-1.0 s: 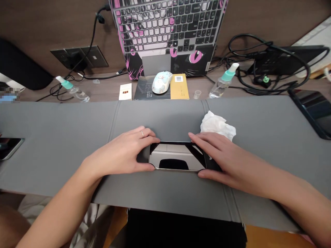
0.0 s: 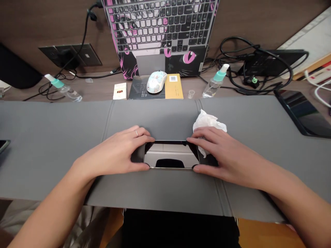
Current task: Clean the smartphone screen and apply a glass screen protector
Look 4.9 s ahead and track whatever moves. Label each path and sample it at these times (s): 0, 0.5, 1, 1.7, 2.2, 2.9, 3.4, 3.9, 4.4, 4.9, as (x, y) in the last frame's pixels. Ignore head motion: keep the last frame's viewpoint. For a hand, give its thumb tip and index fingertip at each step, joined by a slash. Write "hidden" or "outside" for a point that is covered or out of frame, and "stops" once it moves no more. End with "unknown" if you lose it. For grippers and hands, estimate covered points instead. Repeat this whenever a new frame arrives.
left hand: (149, 164)/(155, 142) (151, 166)/(159, 136) (151, 165)/(158, 141) (151, 166)/(158, 138) (150, 163)/(158, 139) (149, 165)/(158, 139) (148, 163)/(159, 138) (148, 163)/(158, 136) (148, 160)/(158, 136) (147, 156)/(159, 134)
right hand: (196, 167)/(186, 142) (196, 169)/(182, 145) (196, 173)/(180, 154) (195, 164)/(180, 142) (196, 164)/(182, 140) (196, 165)/(183, 140) (195, 163)/(183, 136) (194, 164)/(183, 135) (194, 163)/(183, 132) (195, 153)/(184, 136)

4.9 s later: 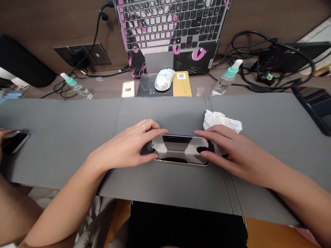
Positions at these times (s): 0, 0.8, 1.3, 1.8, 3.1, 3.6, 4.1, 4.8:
left hand: (156, 153)/(168, 132) (156, 135)/(158, 139) (159, 134)/(157, 136) (159, 159)/(164, 135) (160, 159)/(167, 134) (160, 160)/(168, 130) (160, 158)/(166, 135) (161, 159)/(165, 136)
right hand: (205, 151)/(193, 134) (211, 146)/(207, 146) (199, 161)/(189, 135) (200, 161)/(188, 137) (199, 162)/(188, 138) (206, 168)/(193, 138) (206, 175)/(196, 155) (206, 167)/(202, 150)

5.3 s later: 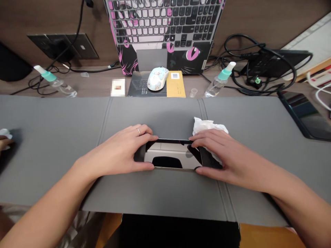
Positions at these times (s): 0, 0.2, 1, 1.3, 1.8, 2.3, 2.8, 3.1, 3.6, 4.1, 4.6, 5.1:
smartphone with black screen: (173, 154) (173, 153) (174, 164) (173, 164) (166, 171) (167, 177) (156, 173) (157, 181) (158, 211) (154, 205) (162, 185) (163, 177)
crumpled white tissue: (209, 128) (209, 128) (209, 128) (209, 128) (209, 128) (209, 128) (209, 128) (211, 139) (205, 160) (201, 171) (201, 165) (201, 154)
left hand: (154, 164)/(158, 139) (153, 164)/(158, 138) (154, 164)/(158, 139) (154, 165)/(159, 139) (153, 165)/(158, 140) (155, 168)/(159, 141) (155, 168)/(159, 140) (154, 171)/(160, 136) (153, 168)/(158, 138) (153, 167)/(157, 139) (153, 136)/(155, 140) (154, 132)/(153, 140)
right hand: (199, 169)/(193, 151) (200, 167)/(192, 147) (199, 170)/(191, 148) (199, 169)/(188, 140) (201, 177)/(191, 157) (173, 190)/(160, 154) (164, 176)/(154, 146) (220, 146)/(207, 138) (210, 164)/(200, 158) (204, 167)/(200, 173) (203, 159)/(205, 171) (202, 145)/(208, 156)

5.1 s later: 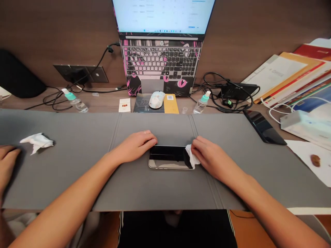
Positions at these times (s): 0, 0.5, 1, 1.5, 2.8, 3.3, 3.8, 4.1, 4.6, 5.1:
smartphone with black screen: (170, 157) (166, 157) (165, 160) (165, 160) (165, 160) (165, 160) (165, 159) (170, 151) (175, 141) (176, 137)
crumpled white tissue: (192, 156) (179, 154) (153, 152) (150, 158) (149, 171) (198, 175) (202, 140) (204, 134) stops
left hand: (156, 140)/(155, 147) (154, 137)/(155, 144) (143, 124)/(145, 132) (150, 132)/(149, 140) (148, 131)/(148, 137) (148, 136)/(149, 139) (154, 175)/(152, 148) (154, 168)/(153, 148) (152, 158)/(157, 137) (157, 152)/(161, 127)
right hand: (193, 149)/(197, 157) (184, 146)/(182, 154) (162, 146)/(157, 152) (157, 151)/(152, 156) (156, 162)/(153, 170) (199, 171)/(202, 180) (200, 133)/(204, 138) (191, 142)/(187, 138) (186, 169)/(177, 140) (186, 163)/(177, 136)

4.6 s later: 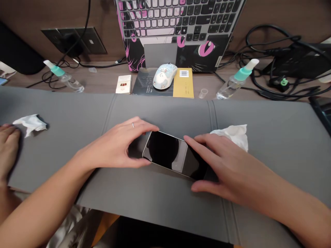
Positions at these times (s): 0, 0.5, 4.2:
smartphone with black screen: (175, 154) (173, 153) (140, 175)
crumpled white tissue: (233, 137) (233, 137) (208, 137)
left hand: (147, 158)/(157, 132) (152, 153)/(161, 119) (153, 171)/(152, 135)
right hand: (192, 180)/(184, 139) (193, 172)/(185, 134) (209, 129)/(204, 124)

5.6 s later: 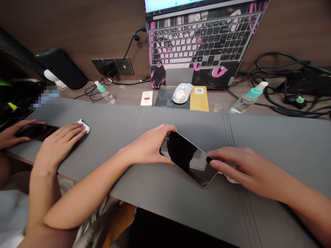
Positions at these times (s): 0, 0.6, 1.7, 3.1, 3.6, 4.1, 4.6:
smartphone with black screen: (189, 158) (187, 160) (193, 166) (190, 173) stops
crumpled white tissue: (231, 177) (230, 174) (236, 200) (218, 198) (220, 200) (224, 200) (226, 200)
left hand: (178, 164)/(176, 133) (178, 174)/(178, 136) (196, 197)/(195, 140) (197, 216)/(210, 139) (195, 218)/(208, 144) (196, 217)/(208, 144) (198, 214)/(209, 142)
right hand: (211, 163)/(203, 160) (212, 163)/(200, 156) (206, 171)/(200, 165) (195, 193)/(208, 213) (188, 194)/(205, 214) (193, 198)/(208, 214) (192, 199)/(211, 215)

